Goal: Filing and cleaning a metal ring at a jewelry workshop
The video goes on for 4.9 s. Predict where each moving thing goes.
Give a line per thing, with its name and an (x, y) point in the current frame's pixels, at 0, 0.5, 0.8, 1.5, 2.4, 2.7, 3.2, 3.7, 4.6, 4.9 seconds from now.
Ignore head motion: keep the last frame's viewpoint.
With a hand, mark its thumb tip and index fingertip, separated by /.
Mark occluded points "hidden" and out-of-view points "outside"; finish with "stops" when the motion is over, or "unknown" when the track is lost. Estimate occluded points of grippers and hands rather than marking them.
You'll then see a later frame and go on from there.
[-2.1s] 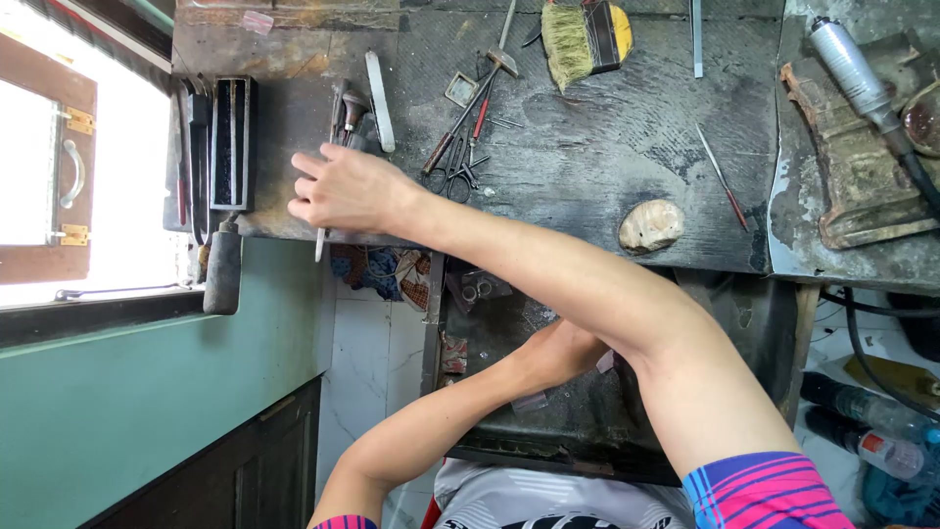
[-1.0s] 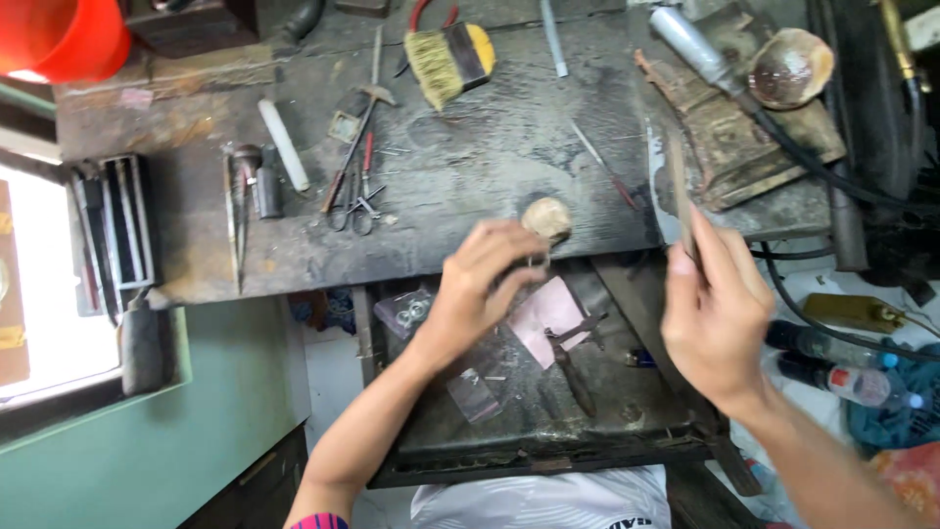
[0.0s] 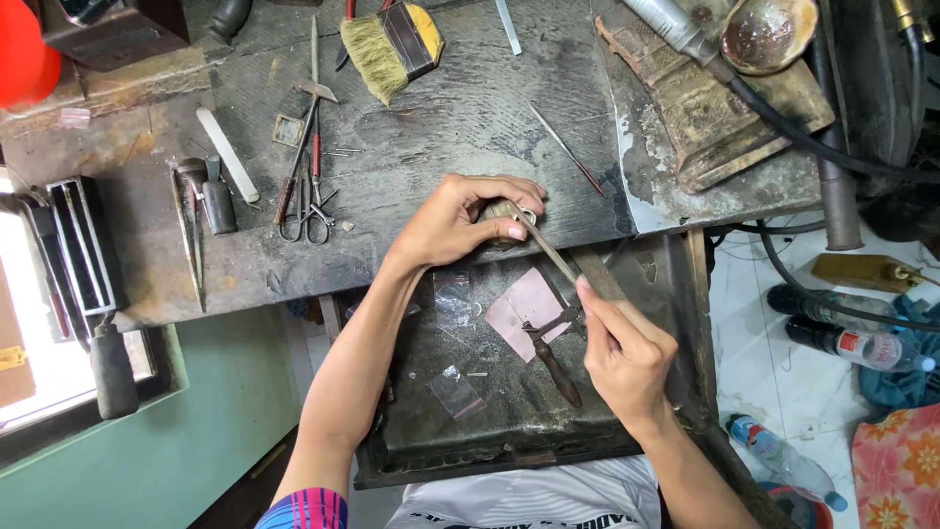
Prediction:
long metal hand file: (566, 269) (541, 225) (542, 237) (544, 241) (523, 214) (508, 194) (542, 239) (510, 192) (520, 205) (538, 222)
right hand: (591, 300)/(573, 286) (573, 263)/(552, 257) (569, 269)/(550, 264) (575, 277)/(556, 273) (559, 264)/(541, 260) (545, 242)/(529, 238) (574, 282)/(555, 272) (551, 244)/(532, 240) (555, 251)/(537, 243) (566, 262)/(551, 257)

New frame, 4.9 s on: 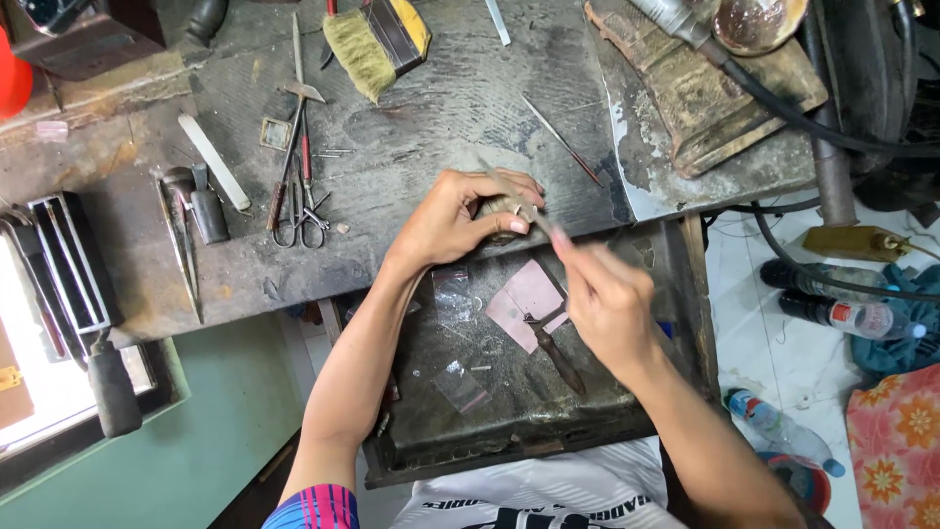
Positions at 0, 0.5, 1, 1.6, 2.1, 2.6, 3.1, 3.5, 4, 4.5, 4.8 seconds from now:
long metal hand file: (535, 215) (518, 207) (518, 201) (538, 225) (528, 202) (526, 193) (545, 229) (548, 227) (522, 191) (557, 237) (558, 239)
right hand: (565, 253)/(549, 249) (559, 254)/(539, 247) (555, 241)/(538, 245) (569, 258)/(550, 263) (564, 245)/(546, 244) (558, 237)/(544, 241) (577, 265)/(558, 262) (577, 266)/(561, 267) (556, 234)/(541, 238) (578, 271)/(567, 274) (582, 273)/(569, 273)

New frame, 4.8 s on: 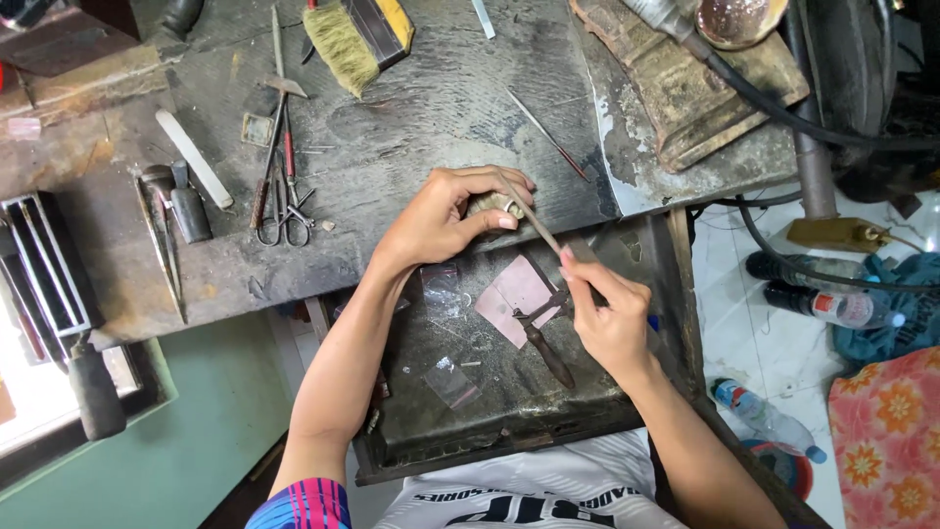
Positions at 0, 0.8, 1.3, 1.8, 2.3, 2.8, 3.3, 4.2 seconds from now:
long metal hand file: (546, 235) (517, 193) (534, 215) (539, 220) (575, 221) (509, 192) (511, 191) (541, 242)
right hand: (571, 269)/(558, 269) (541, 230)/(530, 231) (557, 254)/(546, 257) (557, 256)/(548, 261) (604, 265)/(587, 242) (550, 239)/(530, 225) (551, 242)/(535, 227) (565, 278)/(552, 270)

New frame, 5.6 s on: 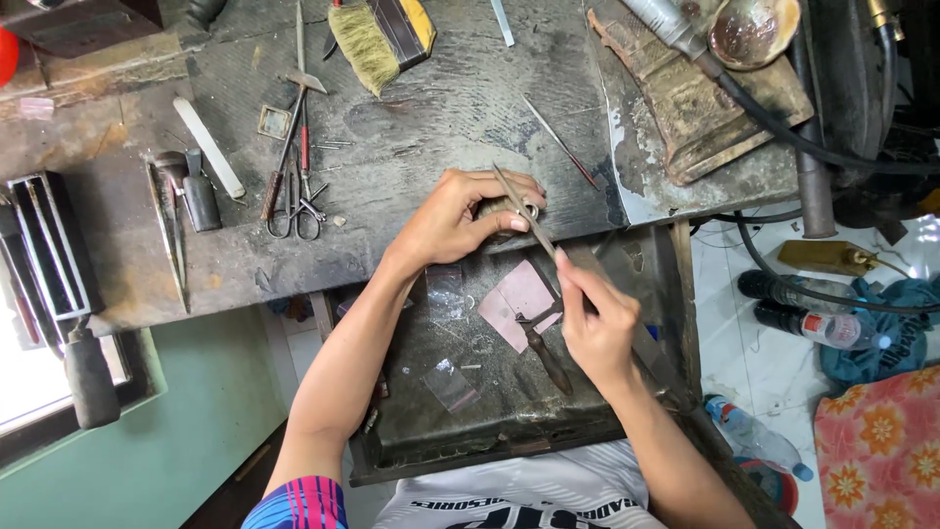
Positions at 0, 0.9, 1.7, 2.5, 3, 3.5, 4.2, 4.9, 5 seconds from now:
long metal hand file: (539, 234) (513, 183) (534, 218) (539, 227) (523, 195) (544, 235) (542, 215) (544, 219) (521, 185)
right hand: (563, 274)/(552, 264) (548, 232)/(535, 220) (566, 272)/(553, 258) (567, 271)/(554, 257) (557, 248)/(546, 234) (570, 278)/(560, 263) (567, 260)/(557, 247) (572, 264)/(561, 250) (551, 235)/(540, 224)

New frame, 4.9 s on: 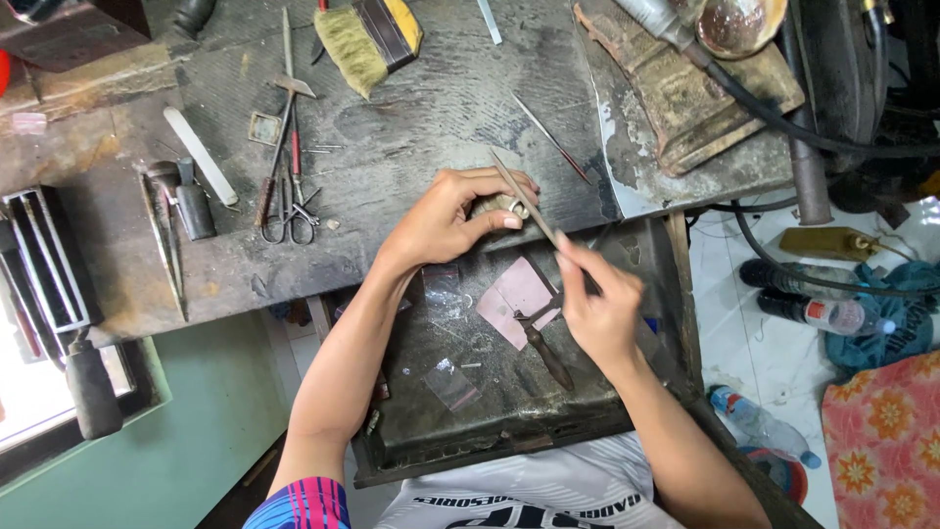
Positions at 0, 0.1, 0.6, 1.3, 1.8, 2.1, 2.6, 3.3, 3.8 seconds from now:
long metal hand file: (536, 216) (512, 183) (542, 231) (529, 207) (558, 249) (543, 227) (562, 252) (549, 237) (561, 249)
right hand: (566, 260)/(554, 247) (544, 231)/(533, 221) (564, 270)/(554, 259) (557, 252)/(547, 241) (573, 275)/(565, 264) (567, 268)/(558, 255) (580, 282)/(572, 271) (570, 271)/(563, 262) (580, 284)/(574, 278)

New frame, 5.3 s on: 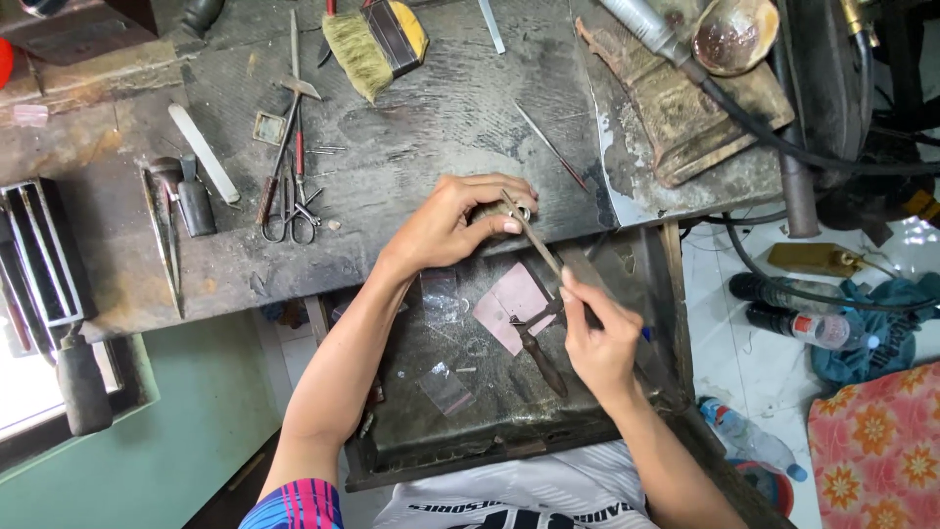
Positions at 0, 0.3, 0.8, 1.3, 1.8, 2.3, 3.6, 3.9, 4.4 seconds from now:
long metal hand file: (548, 257) (541, 249) (539, 234) (520, 200) (546, 256) (573, 196) (526, 213) (519, 199) (532, 222)
right hand: (563, 291)/(557, 287) (562, 288)/(552, 277) (559, 270)/(549, 264) (545, 245)/(537, 238) (560, 291)/(555, 283) (592, 255)/(606, 218) (558, 255)/(544, 241) (553, 241)/(541, 226) (561, 269)/(550, 255)

